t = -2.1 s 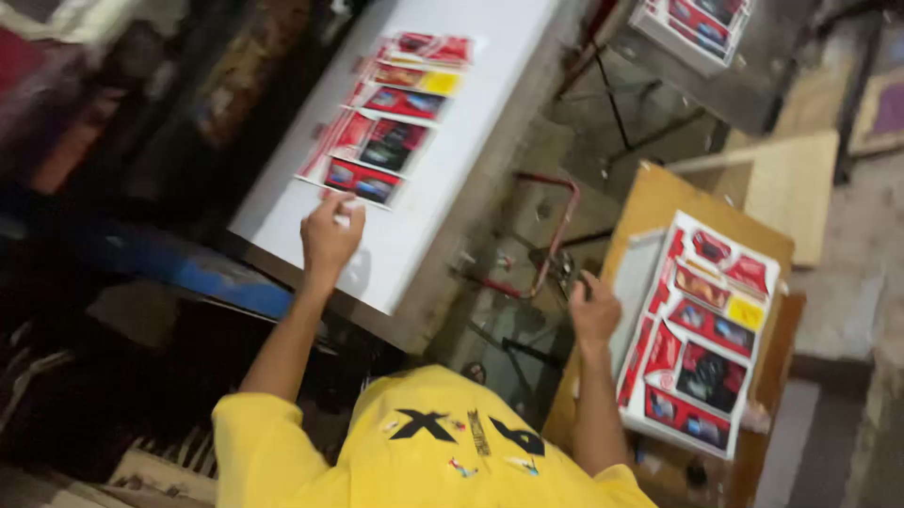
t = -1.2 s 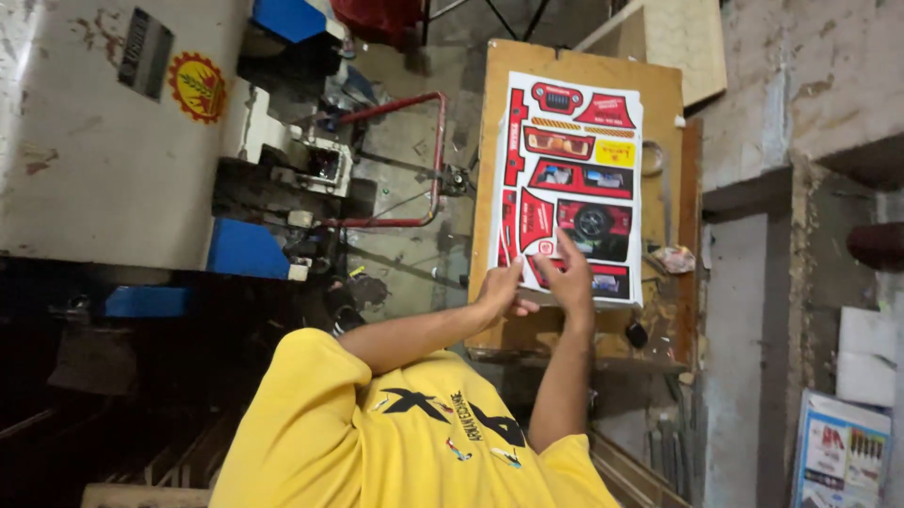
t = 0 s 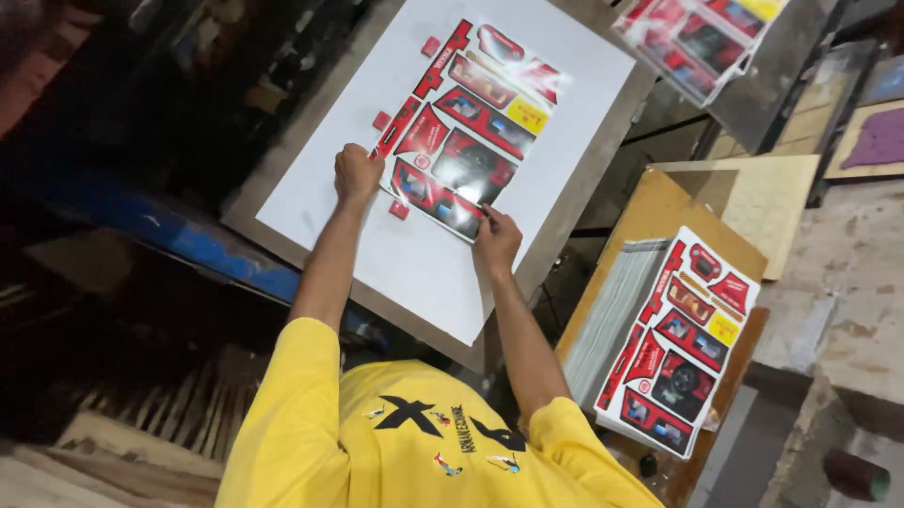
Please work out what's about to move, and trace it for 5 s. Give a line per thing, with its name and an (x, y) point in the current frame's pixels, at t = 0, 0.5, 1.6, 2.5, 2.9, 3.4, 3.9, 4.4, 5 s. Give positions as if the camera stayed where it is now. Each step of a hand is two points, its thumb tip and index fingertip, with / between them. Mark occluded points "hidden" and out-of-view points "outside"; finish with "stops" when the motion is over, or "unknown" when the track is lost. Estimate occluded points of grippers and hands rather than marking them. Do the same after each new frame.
red car sticker sheet: (469, 134) (737, 59) (737, 59) (737, 59) (737, 59) hidden hidden hidden hidden
red car sticker sheet: (681, 343) (681, 343) (694, 345) (490, 127) (740, 42) stops
red car sticker sheet: hidden hidden (697, 358) (697, 358) (697, 358) (697, 358) (700, 340) (632, 250) (441, 155)
left hand: (379, 158)/(370, 166) (443, 260)/(447, 251) (679, 380)/(683, 378) (402, 148)/(395, 148) (441, 236)/(444, 242) (625, 405)/(624, 402) (668, 393)/(668, 396) (593, 308)/(594, 302) (356, 173)/(343, 177)
right hand: (484, 218)/(486, 204) (643, 344)/(658, 334) (695, 432)/(707, 429) (515, 212)/(526, 192) (643, 322)/(662, 306) (655, 393)/(675, 372) (715, 418)/(738, 408) (638, 328)/(627, 311) (471, 232)/(479, 211)

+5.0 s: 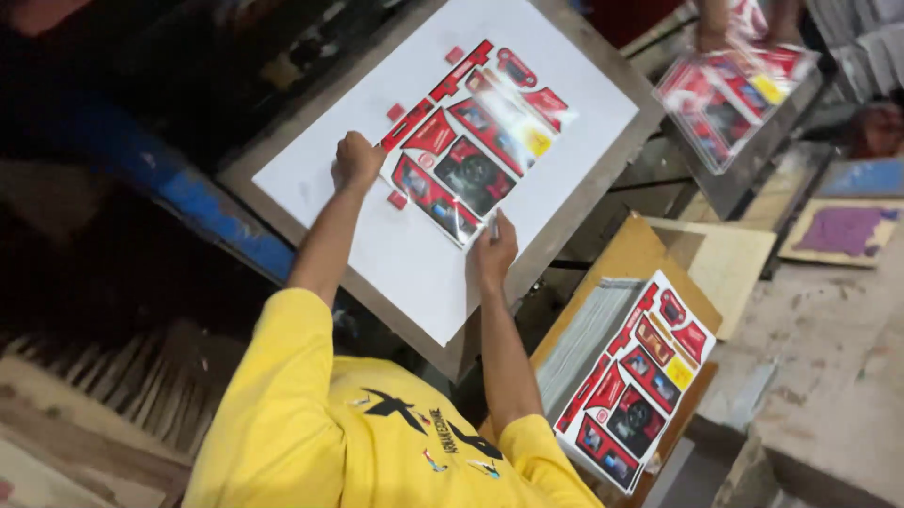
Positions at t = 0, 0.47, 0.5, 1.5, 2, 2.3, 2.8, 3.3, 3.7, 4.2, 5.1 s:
red car sticker sheet: (473, 144) (482, 82) (482, 82) (482, 82) (482, 82) (482, 82) (482, 82) hidden hidden hidden hidden
red car sticker sheet: (638, 381) (638, 381) (638, 381) (712, 381) (625, 213) (531, 162) (499, 132) stops
red car sticker sheet: hidden hidden hidden hidden (682, 390) (682, 390) (682, 390) (682, 390) (672, 389) (692, 358) (484, 125)
left hand: (383, 148)/(368, 150) (457, 249)/(460, 251) (472, 268)/(477, 270) (681, 407)/(685, 388) (526, 244)/(523, 255) (439, 170)/(431, 172) (425, 201)/(420, 193) (585, 416)/(581, 411) (629, 422)/(621, 432) (699, 398)/(713, 383) (384, 141)/(365, 137)
right hand: (486, 228)/(498, 208) (618, 373)/(657, 363) (624, 385)/(666, 377) (692, 475)/(719, 481) (614, 318)/(634, 296) (534, 235)/(551, 220) (612, 314)/(622, 301) (638, 424)/(671, 408) (660, 437)/(678, 422) (670, 444)/(662, 437) (516, 231)/(531, 206)

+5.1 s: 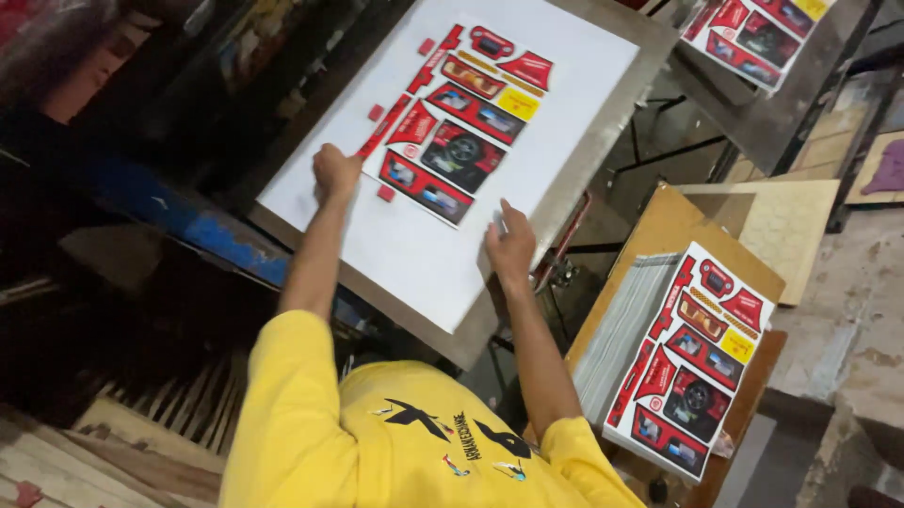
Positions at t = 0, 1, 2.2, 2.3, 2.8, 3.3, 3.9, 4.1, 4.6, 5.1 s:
red car sticker sheet: (455, 124) hidden (710, 81) (710, 81) (710, 81) (710, 81) (710, 81) (710, 81) hidden hidden
red car sticker sheet: (688, 360) (793, 394) (467, 158) (457, 162) (372, 142) stops
red car sticker sheet: hidden hidden (687, 372) (687, 372) (687, 372) (687, 372) (711, 356) (654, 310) (499, 137) (421, 116)
left hand: (357, 157)/(339, 157) (644, 409)/(641, 415) (382, 174)/(382, 179) (374, 177)/(370, 182) (445, 291)/(452, 295) (611, 410)/(612, 404) (651, 388)/(657, 374) (619, 347)/(630, 325) (404, 162)/(399, 163) (348, 181)/(341, 174)
right hand: (496, 224)/(506, 197) (657, 391)/(672, 370) (476, 244)/(494, 223) (470, 247)/(489, 222) (577, 362)/(603, 347) (632, 387)/(655, 368) (679, 409)/(699, 405) (643, 377)/(630, 374) (509, 215)/(519, 193) (575, 278)/(574, 260)

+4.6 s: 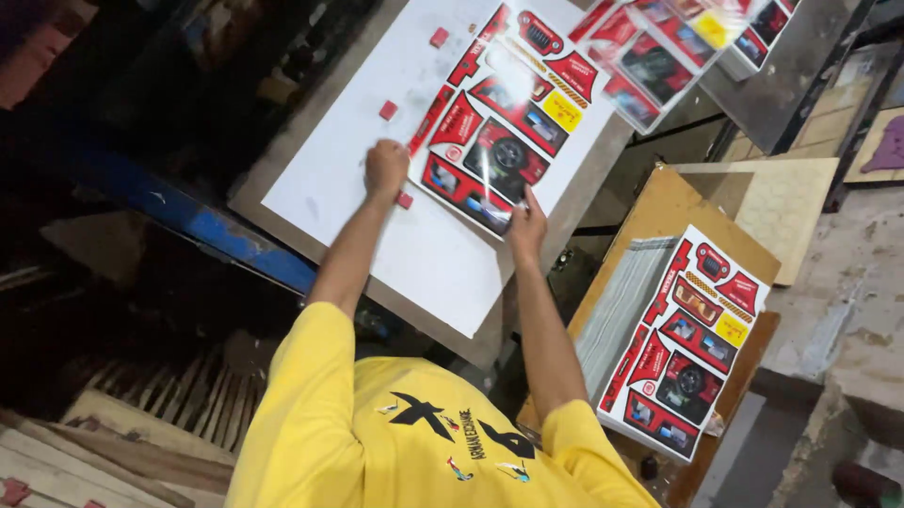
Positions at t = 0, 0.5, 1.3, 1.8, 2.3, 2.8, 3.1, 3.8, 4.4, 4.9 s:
red car sticker sheet: (508, 124) (428, 99) hidden hidden hidden hidden hidden hidden hidden hidden
red car sticker sheet: (685, 341) (685, 341) (760, 369) (742, 337) (618, 137) (535, 108) (685, 117) stops
red car sticker sheet: hidden hidden hidden (715, 348) (715, 348) (715, 348) (715, 348) (732, 344) (705, 296) (517, 147)
left hand: (406, 148)/(400, 149) (349, 167)/(341, 159) (658, 395)/(658, 405) (692, 369)/(697, 350) (494, 180)/(487, 198) (401, 148)/(387, 152) (459, 232)/(462, 233) (671, 383)/(662, 401) (668, 354)/(674, 337) (424, 162)/(418, 173)
right hand: (515, 206)/(526, 183) (584, 274)/(584, 256) (667, 374)/(683, 358) (679, 400)/(672, 390) (608, 233)/(613, 214) (566, 217)/(571, 198) (671, 356)/(699, 338) (686, 379)/(705, 360) (675, 360)/(665, 348) (516, 219)/(531, 197)

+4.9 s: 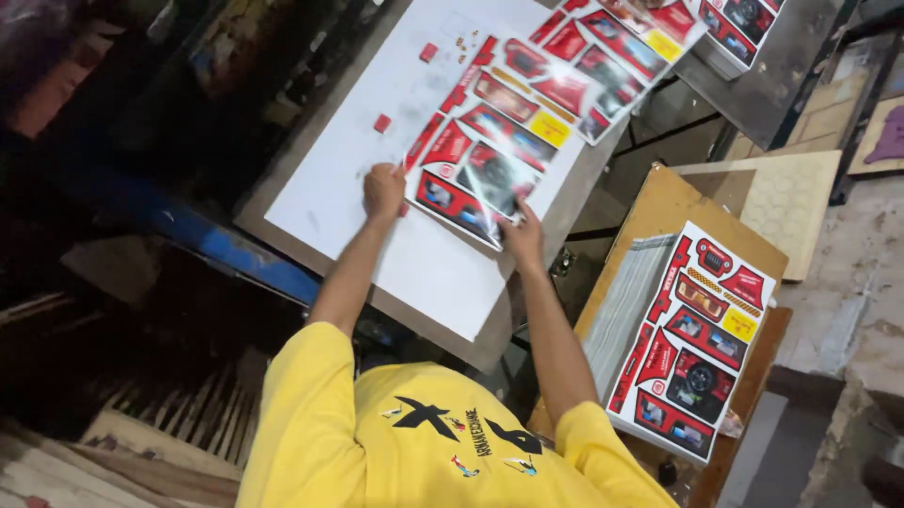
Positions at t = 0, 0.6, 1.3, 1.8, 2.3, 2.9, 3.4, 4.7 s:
red car sticker sheet: (492, 145) (461, 105) (461, 105) (461, 105) (461, 105) (461, 105) hidden hidden
red car sticker sheet: (695, 341) (695, 341) (742, 359) (715, 327) (549, 128) (470, 89) hidden (490, 102)
red car sticker sheet: hidden hidden hidden hidden (706, 340) (706, 340) (706, 340) (599, 172)
left hand: (404, 166)/(398, 178) (394, 199)/(398, 202) (672, 407)/(662, 416) (679, 352)/(677, 354) (453, 192)/(455, 204) (363, 130)/(353, 139) (554, 318)/(556, 317) (519, 230)/(519, 243)
right hand: (500, 221)/(516, 198) (607, 318)/(621, 301) (680, 383)/(694, 363) (707, 402)/(711, 400) (568, 245)/(576, 222) (502, 198)/(533, 158) (663, 371)/(702, 361) (629, 283)/(631, 259)

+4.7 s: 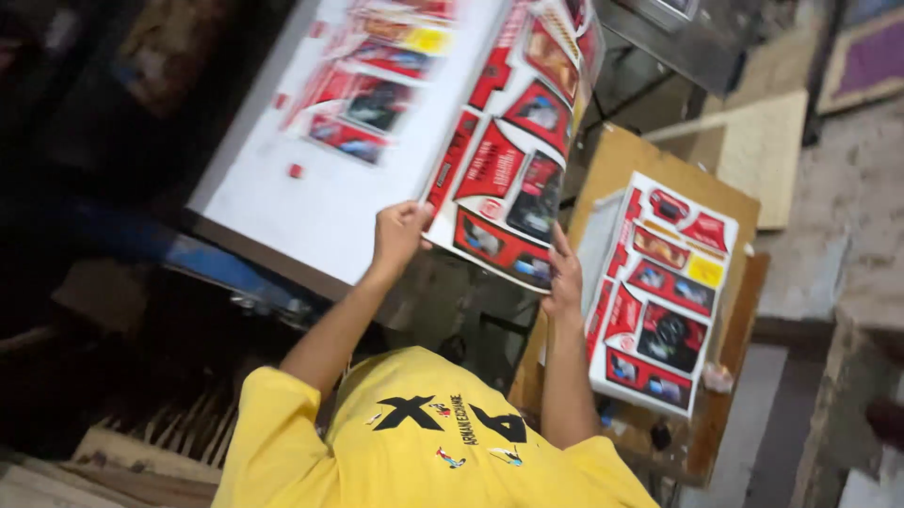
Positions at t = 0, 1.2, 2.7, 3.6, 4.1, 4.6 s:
red car sticker sheet: (520, 141) hidden outside outside outside hidden
red car sticker sheet: (664, 292) (664, 292) (437, 131) hidden hidden hidden
red car sticker sheet: hidden hidden (657, 303) (657, 303) (657, 303) (651, 262)
left hand: (428, 206)/(431, 221) (526, 352)/(525, 341) (331, 177)/(334, 181) (480, 384)/(483, 382) (554, 401)/(540, 403) (607, 329)/(600, 329)
right hand: (551, 246)/(551, 222) (583, 357)/(614, 333) (443, 213)/(456, 191) (579, 345)/(612, 325) (612, 334)/(617, 323) (658, 348)/(691, 346)

